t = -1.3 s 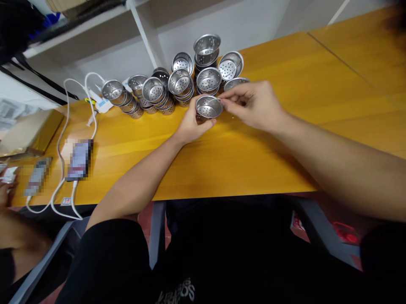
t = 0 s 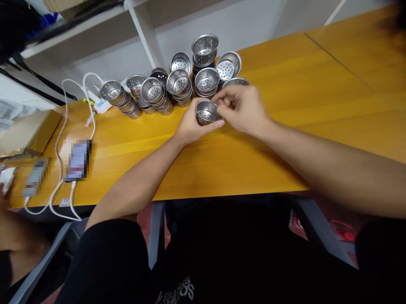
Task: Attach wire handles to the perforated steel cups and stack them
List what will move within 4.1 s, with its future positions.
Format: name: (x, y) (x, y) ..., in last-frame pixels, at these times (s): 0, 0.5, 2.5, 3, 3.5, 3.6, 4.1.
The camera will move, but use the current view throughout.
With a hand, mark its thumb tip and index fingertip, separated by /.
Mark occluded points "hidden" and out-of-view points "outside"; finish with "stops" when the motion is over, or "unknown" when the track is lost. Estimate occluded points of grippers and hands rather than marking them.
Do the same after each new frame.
left hand: (222, 124)/(212, 100) (220, 127)/(212, 105) (213, 111)/(205, 104) (206, 120)/(203, 104) (210, 108)/(205, 105) (210, 106)/(205, 106) (216, 119)/(208, 106)
right hand: (209, 102)/(204, 101) (207, 114)/(215, 112) unknown

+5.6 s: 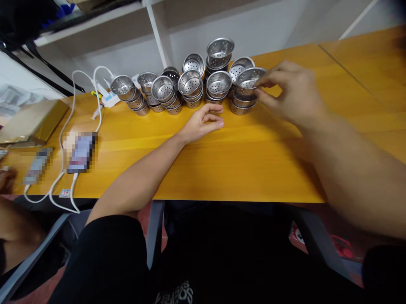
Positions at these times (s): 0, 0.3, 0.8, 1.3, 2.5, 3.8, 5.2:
perforated steel cup: (122, 86) (122, 86) (122, 86) (122, 86) (122, 86) (196, 95) (217, 119)
perforated steel cup: hidden hidden hidden hidden hidden (191, 109) (209, 127)
left hand: (222, 127)/(222, 110) (223, 126)/(221, 111) (223, 125)/(222, 112) (223, 126)/(222, 113) (189, 90)/(173, 68) (202, 119)/(190, 74) (222, 137)/(223, 107)
right hand: (253, 93)/(250, 90) (246, 102)/(246, 88) (235, 112)/(235, 113) (227, 121)/(227, 114) (226, 121)/(227, 122) (230, 111)/(226, 104) (219, 134)/(227, 126)

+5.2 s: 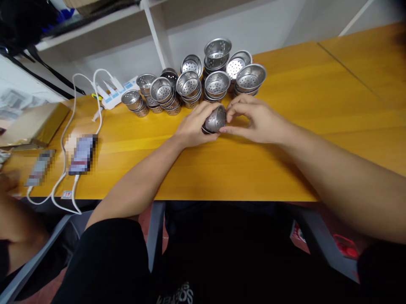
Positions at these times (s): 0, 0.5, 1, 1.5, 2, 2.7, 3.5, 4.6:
perforated steel cup: (216, 119) (217, 119) (214, 115) (218, 109) (228, 112) hidden hidden (217, 126)
perforated steel cup: (208, 127) (207, 127) (205, 124) (207, 122) (208, 111) (215, 117) (215, 114) (215, 113)
left hand: (221, 137)/(222, 106) (218, 136)/(222, 107) (221, 131)/(215, 106) (224, 135)/(216, 99) (215, 125)/(207, 93) (221, 136)/(221, 102) (223, 132)/(218, 99) (218, 128)/(212, 102)
right hand: (218, 134)/(226, 126) (217, 134)/(225, 126) (235, 129)/(245, 120) (225, 121)/(227, 119) (226, 121)/(230, 121) (217, 138)/(209, 129) (221, 121)/(219, 113) (224, 124)/(221, 110)

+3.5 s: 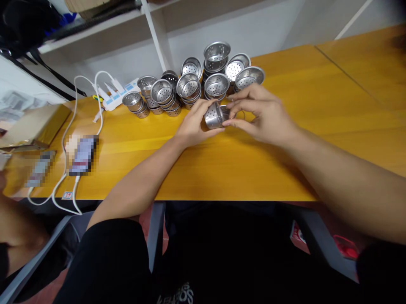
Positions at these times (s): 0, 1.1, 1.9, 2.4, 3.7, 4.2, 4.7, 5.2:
perforated steel cup: (249, 79) (249, 79) (249, 81) (244, 74) (216, 114) (207, 103) (217, 106) (219, 108)
left hand: (223, 133)/(218, 101) (218, 130)/(212, 104) (219, 134)/(213, 101) (217, 124)/(205, 86) (216, 134)/(218, 96) (211, 121)/(200, 86) (217, 120)/(210, 96) (218, 126)/(213, 103)
right hand: (221, 123)/(219, 115) (224, 125)/(221, 111) (248, 90)/(244, 85) (238, 104)/(234, 80) (226, 128)/(229, 122) (237, 123)/(244, 119) (228, 117)/(218, 102) (228, 113)/(218, 107)

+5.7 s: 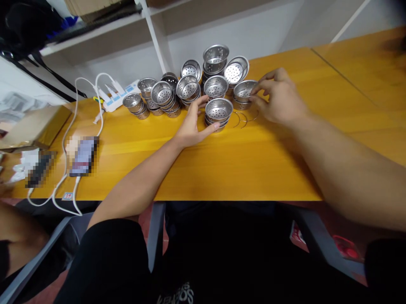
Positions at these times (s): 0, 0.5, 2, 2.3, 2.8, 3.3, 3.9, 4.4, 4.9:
perforated steel cup: (246, 90) (227, 96) (217, 108) (205, 101) (211, 97) (219, 104) (219, 105) (221, 108) (221, 108)
perforated steel cup: (242, 104) (242, 104) (242, 104) (242, 104) (242, 104) hidden hidden (245, 99) (227, 95)
left hand: (217, 126)/(208, 93) (220, 133)/(209, 85) (212, 124)/(209, 88) (208, 119)/(197, 82) (208, 112)/(199, 81) (213, 117)/(210, 93) (214, 118)/(211, 91) (205, 115)/(202, 88) (214, 131)/(203, 85)
right hand: (242, 95)/(247, 98) (223, 120)/(217, 118) (224, 120)/(220, 111) (239, 108)/(242, 103) (232, 110)/(230, 92) (227, 116)/(217, 91) (232, 108)/(222, 91) (251, 104)/(245, 104) (225, 121)/(214, 114)

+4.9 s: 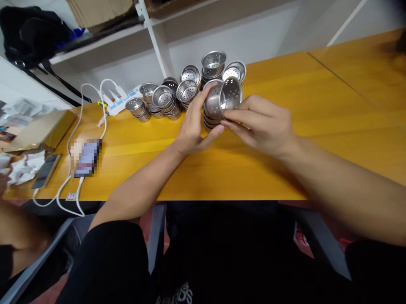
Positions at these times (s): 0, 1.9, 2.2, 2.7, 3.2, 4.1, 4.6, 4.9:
perforated steel cup: (225, 97) (199, 99) (198, 94) (213, 97) (216, 98) (221, 94) hidden hidden
left hand: (213, 133)/(202, 89) (199, 121)/(181, 81) (196, 116)/(182, 81) (207, 118)/(196, 87) (209, 117)/(202, 83) (208, 113)/(200, 85) (202, 112)/(200, 90) (200, 113)/(201, 95)
right hand: (224, 122)/(213, 116) (238, 104)/(241, 97) (229, 126)/(235, 117) (219, 124)/(217, 86) (218, 120)/(217, 84) (212, 133)/(224, 78) unknown

